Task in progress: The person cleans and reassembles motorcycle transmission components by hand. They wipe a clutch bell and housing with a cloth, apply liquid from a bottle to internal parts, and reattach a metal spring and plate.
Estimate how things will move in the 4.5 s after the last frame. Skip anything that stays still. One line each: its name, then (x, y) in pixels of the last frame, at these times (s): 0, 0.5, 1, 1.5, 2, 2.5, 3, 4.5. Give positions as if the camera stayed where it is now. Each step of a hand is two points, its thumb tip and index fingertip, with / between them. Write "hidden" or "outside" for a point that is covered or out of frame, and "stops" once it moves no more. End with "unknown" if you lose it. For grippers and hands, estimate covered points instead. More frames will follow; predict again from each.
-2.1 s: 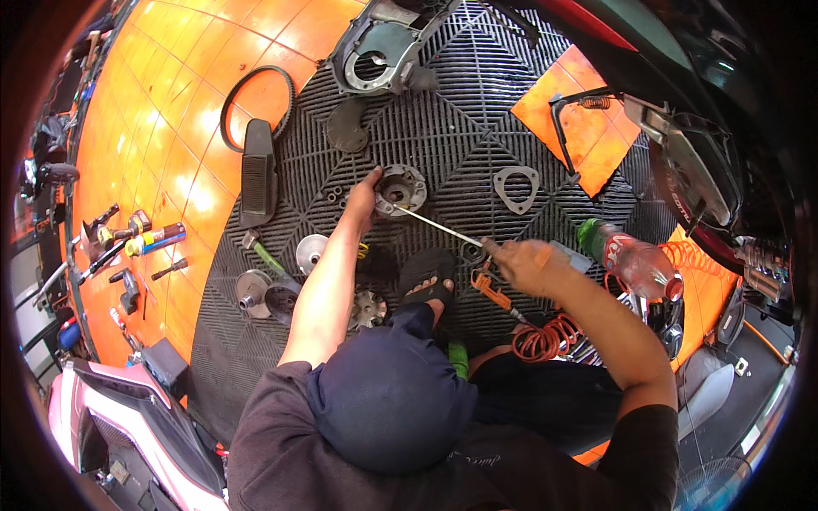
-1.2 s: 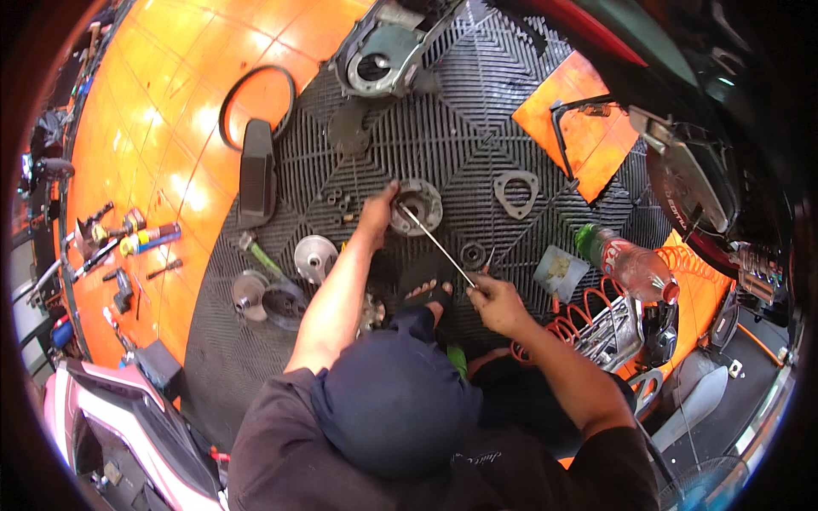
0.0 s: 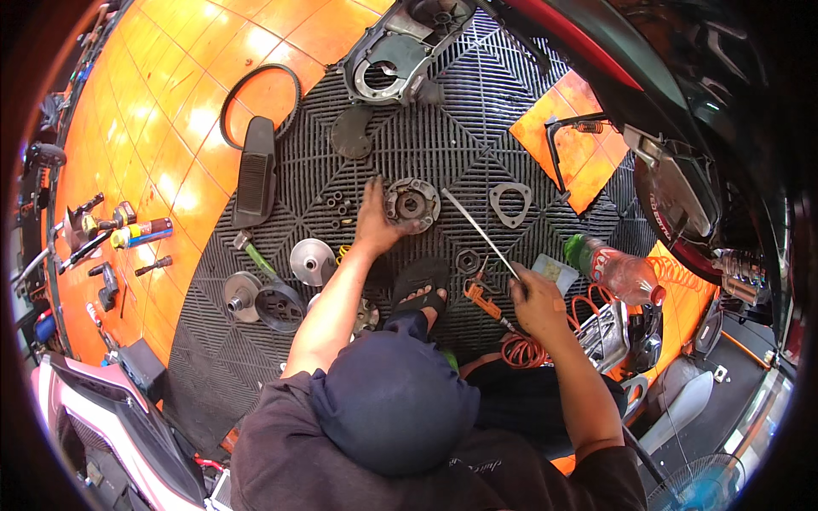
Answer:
long screwdriver: (488, 243) (451, 241) (452, 154) (466, 164) stops
round metal clutch plate assembly: (412, 204) (408, 207) (413, 208) (424, 219) (498, 232) (567, 275) (521, 279) (491, 250)
left hand: (411, 222)/(380, 176) (396, 207)/(381, 189) (400, 188)/(392, 183) (419, 205)/(413, 189) (487, 157)/(475, 147) (578, 261)/(561, 225) (531, 264)/(521, 237) (470, 252)/(471, 221)
right hand: (513, 283)/(515, 260) (463, 286)/(469, 261) (449, 208)/(456, 186) (436, 221)/(449, 203) (526, 247)/(523, 234) (580, 308)/(573, 278) (536, 304)/(549, 284) (497, 297)/(503, 281)

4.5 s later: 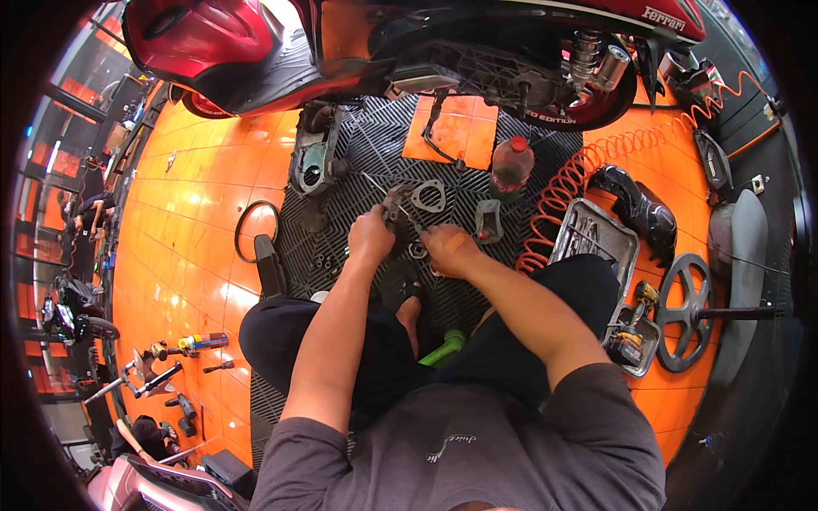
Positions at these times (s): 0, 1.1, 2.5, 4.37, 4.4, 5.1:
round metal clutch plate assembly: (401, 220) (414, 256) (413, 214) (424, 228) stops
left hand: (387, 228)/(379, 212) (420, 229)/(419, 226) (407, 208)/(407, 205) (421, 225)/(410, 216) stops
right hand: (429, 247)/(430, 237) (429, 240)/(427, 216) (440, 229)/(439, 206) (433, 252)/(444, 256) (432, 250)/(444, 256) (447, 251)/(460, 249)

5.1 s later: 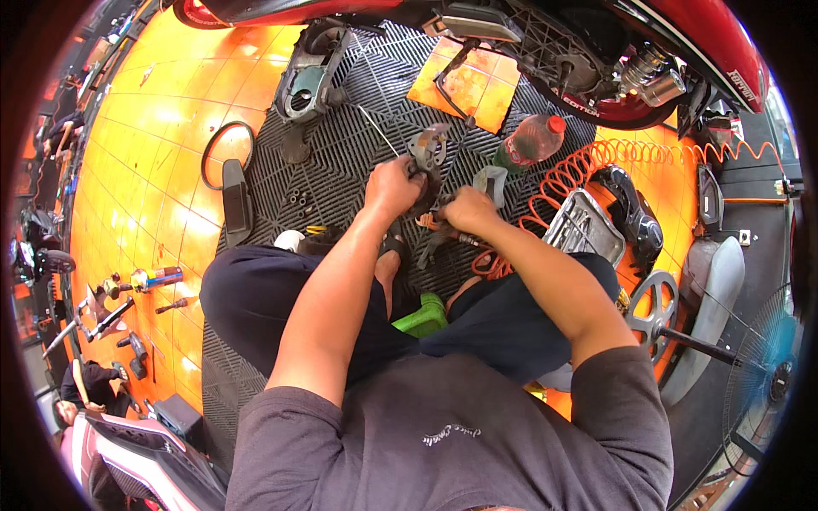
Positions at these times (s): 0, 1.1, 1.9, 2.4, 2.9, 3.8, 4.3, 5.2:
round metal clutch plate assembly: (423, 183) (427, 136) (427, 132) (434, 142) (425, 149) (419, 144) (416, 143) (441, 184)
left hand: (420, 177)/(408, 167) (430, 144)/(420, 143) (414, 141)/(409, 130) (419, 149)/(418, 133) (413, 158)/(408, 149) (403, 149)/(399, 138) (410, 146)/(408, 143) (430, 181)/(431, 185)
right hand: (445, 212)/(457, 212) (428, 180)/(442, 172) (429, 169)/(432, 171) (430, 174)/(434, 174) (431, 195)/(437, 194) (436, 196)/(439, 184) (440, 229)/(446, 226) (550, 147)/(526, 155)

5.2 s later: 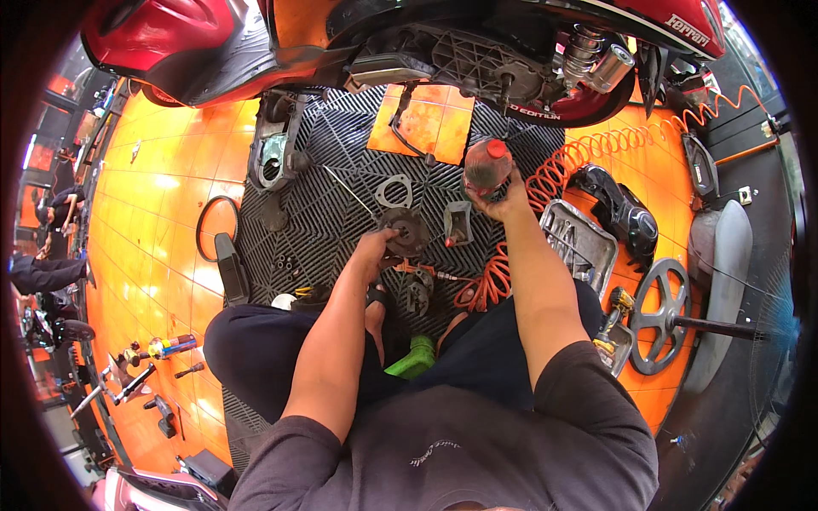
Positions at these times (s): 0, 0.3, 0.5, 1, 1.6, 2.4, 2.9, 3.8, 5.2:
round metal clutch plate assembly: (404, 233) (399, 218) (402, 220) (419, 252) hidden hidden (422, 251) stops
clear plastic bottle with red label: (488, 170) (475, 177) (501, 172) (509, 171) (493, 168) (517, 177) (508, 172) (511, 160) (524, 160)
red bottle cap: (496, 149) (466, 172) (472, 195) (525, 150) (468, 173) (466, 221) (479, 189) hidden hidden
small cut plastic container: (458, 222) (458, 222) (458, 222) (458, 222) (458, 222) (453, 218) (471, 221) (471, 221) (447, 210)
left hand: (396, 230)/(400, 233) (389, 216)/(398, 218) (399, 220)/(397, 222) (418, 252)/(407, 248) (445, 261)/(431, 207) (457, 245)/(433, 197) (493, 200)/(482, 164) (526, 135)/(493, 133) (442, 208)/(438, 206)
right hand: (512, 167)/(492, 180) (497, 163)/(480, 167) (529, 156)/(516, 152) (523, 171)/(505, 168) (516, 156)/(503, 153) (518, 171)/(533, 168) (524, 157)/(515, 157) (523, 160)/(503, 150) (448, 250)/(450, 232)

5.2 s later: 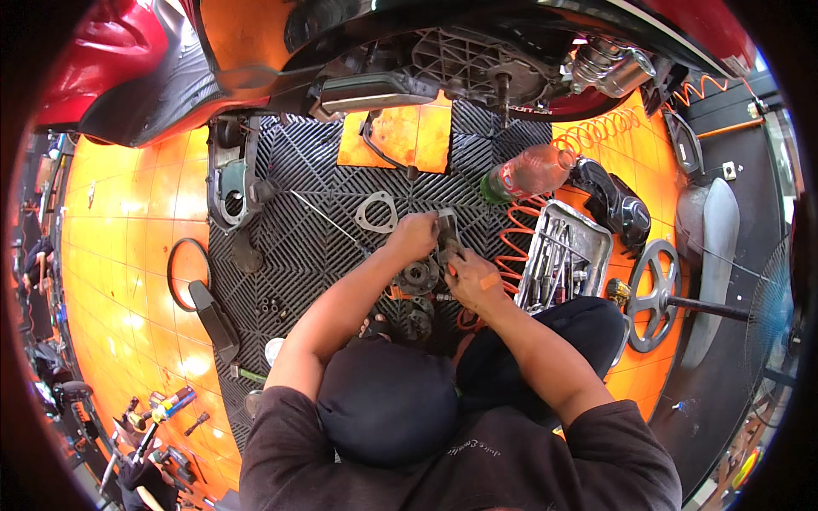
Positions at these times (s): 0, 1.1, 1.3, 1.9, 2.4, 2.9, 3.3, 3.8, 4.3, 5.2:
small cut plastic container: (447, 238) (448, 270) (436, 265) (405, 224) (405, 226) (446, 159) (467, 138) (470, 132) (450, 148) (433, 214)
small brush with orange-tipped handle: hidden (465, 233) (455, 235) (422, 211) (417, 215) (446, 153) (451, 142) (446, 138) (439, 154) (441, 216)
left hand: (435, 227)/(430, 224) (439, 234)/(444, 218) (435, 244)/(447, 224) (400, 244)/(399, 230) (385, 261)/(384, 251) (389, 265)/(388, 257) (381, 270)/(381, 260) (380, 274)/(380, 262) (380, 271)/(380, 262) (397, 237)/(393, 230)
right hand: (450, 275)/(449, 255) (456, 240)/(456, 193) (447, 252)/(437, 214) (439, 211)/(447, 203) (421, 210)/(424, 201) (456, 153)/(457, 144) (465, 141)/(470, 134) (446, 145)/(465, 121) (453, 160)/(455, 139) (508, 191)/(556, 184)

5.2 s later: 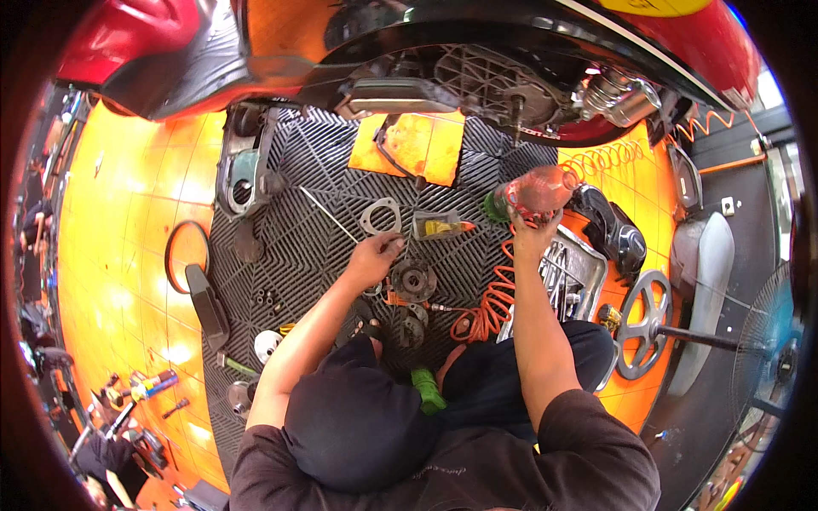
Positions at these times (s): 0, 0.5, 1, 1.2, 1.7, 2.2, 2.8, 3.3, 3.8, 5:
clear plastic bottle with red label: (532, 195) (552, 185) (515, 279) (507, 277) (499, 277) (496, 276) (494, 276) (492, 274) (540, 323) outside
left hand: (400, 242)/(397, 235) (418, 216)/(413, 211) (411, 232)/(408, 232) (415, 239)/(410, 234) (429, 242)/(423, 221) (433, 245)/(424, 229) (426, 237)/(411, 242) (402, 199)/(410, 209) (562, 212)/(553, 179) unknown
right hand: (511, 209)/(558, 206) (523, 190)/(565, 171) (516, 291)/(522, 241) (510, 291)/(514, 245) (500, 288)/(502, 253) (499, 288)/(501, 257) (499, 285)/(502, 257) (497, 285)/(500, 244) (506, 304)/(538, 224) (626, 507)/(727, 444)

